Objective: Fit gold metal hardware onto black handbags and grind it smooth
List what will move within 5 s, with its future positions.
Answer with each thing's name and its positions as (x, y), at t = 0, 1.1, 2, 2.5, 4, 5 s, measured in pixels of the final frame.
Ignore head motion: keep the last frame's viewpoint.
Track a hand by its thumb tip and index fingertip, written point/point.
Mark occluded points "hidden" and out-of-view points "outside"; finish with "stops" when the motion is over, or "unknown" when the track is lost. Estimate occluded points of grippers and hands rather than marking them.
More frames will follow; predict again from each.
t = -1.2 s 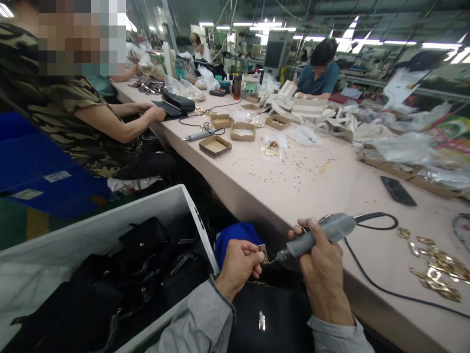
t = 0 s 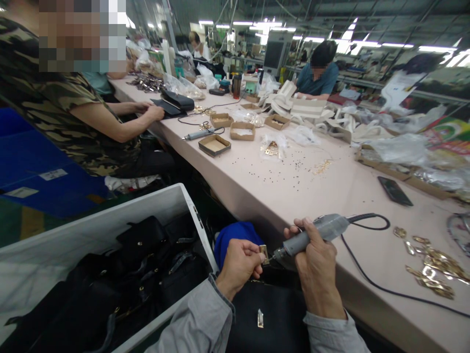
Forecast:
grey corded electric rotary tool: (313, 236) (319, 238) (320, 239) (322, 240) (307, 239) (329, 243)
right hand: (306, 218)/(305, 224) (312, 221)/(309, 226) (311, 221)/(309, 226) (309, 223)/(312, 227) (270, 256)/(276, 235) (296, 228)/(313, 223)

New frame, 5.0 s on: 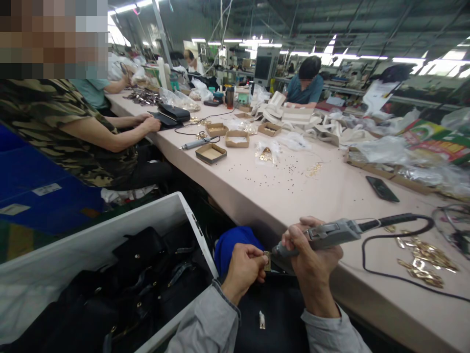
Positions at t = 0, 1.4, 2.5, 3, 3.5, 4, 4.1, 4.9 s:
grey corded electric rotary tool: (319, 237) (301, 232) (294, 229) (323, 232) (339, 226) (348, 223) (347, 224) (350, 228)
black leather handbag: (270, 316) (270, 315) (268, 317) (270, 320) (276, 332) stops
gold rectangular clasp plate: (267, 261) (265, 258) (265, 261) (265, 262) (264, 270) (265, 267) (266, 267) (277, 267)
left hand: (270, 258)/(266, 260) (264, 262)/(267, 265) (265, 263)/(267, 266) (266, 264)/(268, 264) (265, 263)/(266, 273) (264, 270)/(265, 269) (265, 269)/(266, 268) (262, 279)/(267, 264)
right hand: (290, 226)/(305, 221) (272, 225)/(281, 221) (269, 222)/(277, 221) (297, 214)/(308, 217) unknown

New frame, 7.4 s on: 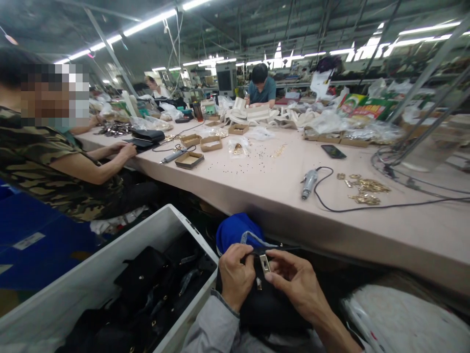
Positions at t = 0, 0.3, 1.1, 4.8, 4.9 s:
left hand: (249, 254)/(256, 252) (250, 254)/(258, 253) (252, 256)/(259, 255) (143, 347)/(134, 352) (139, 345)/(131, 352)
right hand: (266, 275)/(266, 255) (270, 279)/(270, 255) (270, 285)/(267, 260) unknown

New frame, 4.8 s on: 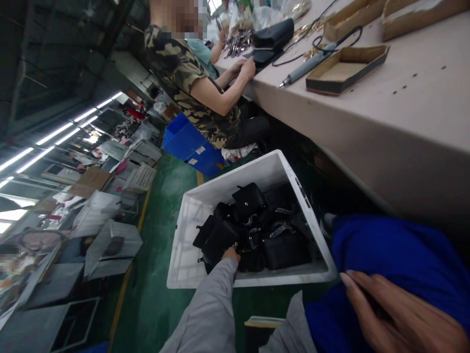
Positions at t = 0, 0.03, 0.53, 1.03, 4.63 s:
black leather handbag: (218, 239) (217, 238) (226, 262) hidden hidden
left hand: (241, 254)/(237, 252) (240, 252)/(235, 251) (204, 250)/(190, 254) unknown

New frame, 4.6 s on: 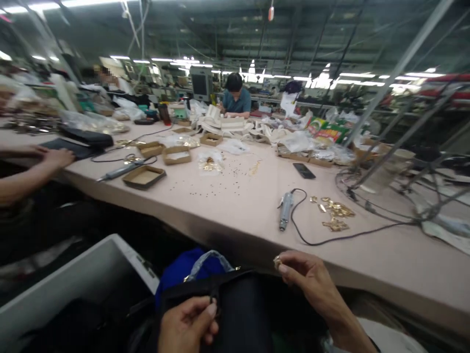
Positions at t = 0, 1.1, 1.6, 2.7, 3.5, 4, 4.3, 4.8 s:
black leather handbag: (220, 316) (204, 347) (205, 347) outside outside outside stops
gold rectangular clasp plate: (278, 262) (210, 314) (209, 319) (208, 334) (213, 338) (211, 337) (209, 337) (207, 329)
left hand: (221, 302)/(218, 307) (211, 324)/(216, 317) (211, 321)/(214, 325) (214, 314)/(210, 332) (221, 319)/(215, 340) (215, 327)/(213, 329) (213, 327)/(210, 347) (208, 321)/(203, 324)
right hand: (282, 266)/(277, 263) (213, 299)/(209, 304) (210, 301)/(210, 302) (209, 324)/(218, 348) (212, 336)/outside (212, 333)/outside (212, 335)/outside (221, 332)/(204, 341)

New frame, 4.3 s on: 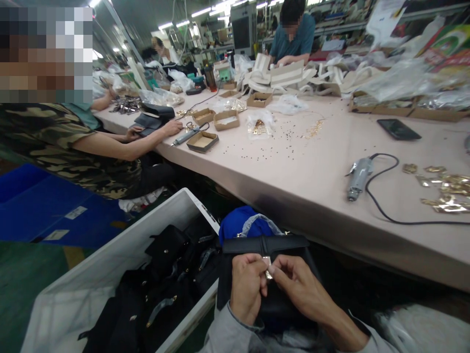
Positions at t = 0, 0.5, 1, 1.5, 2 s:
gold rectangular clasp plate: (267, 268) (266, 261) (264, 234) stops
left hand: (271, 262)/(269, 274) (266, 256)/(262, 257) (266, 240)/(268, 235) (266, 236)/(271, 234) (267, 236)/(273, 242)
right hand: (269, 266)/(277, 285) (279, 267)/(265, 268) (266, 234)/(268, 241) (268, 231)/(269, 239) (267, 226)/(273, 239)

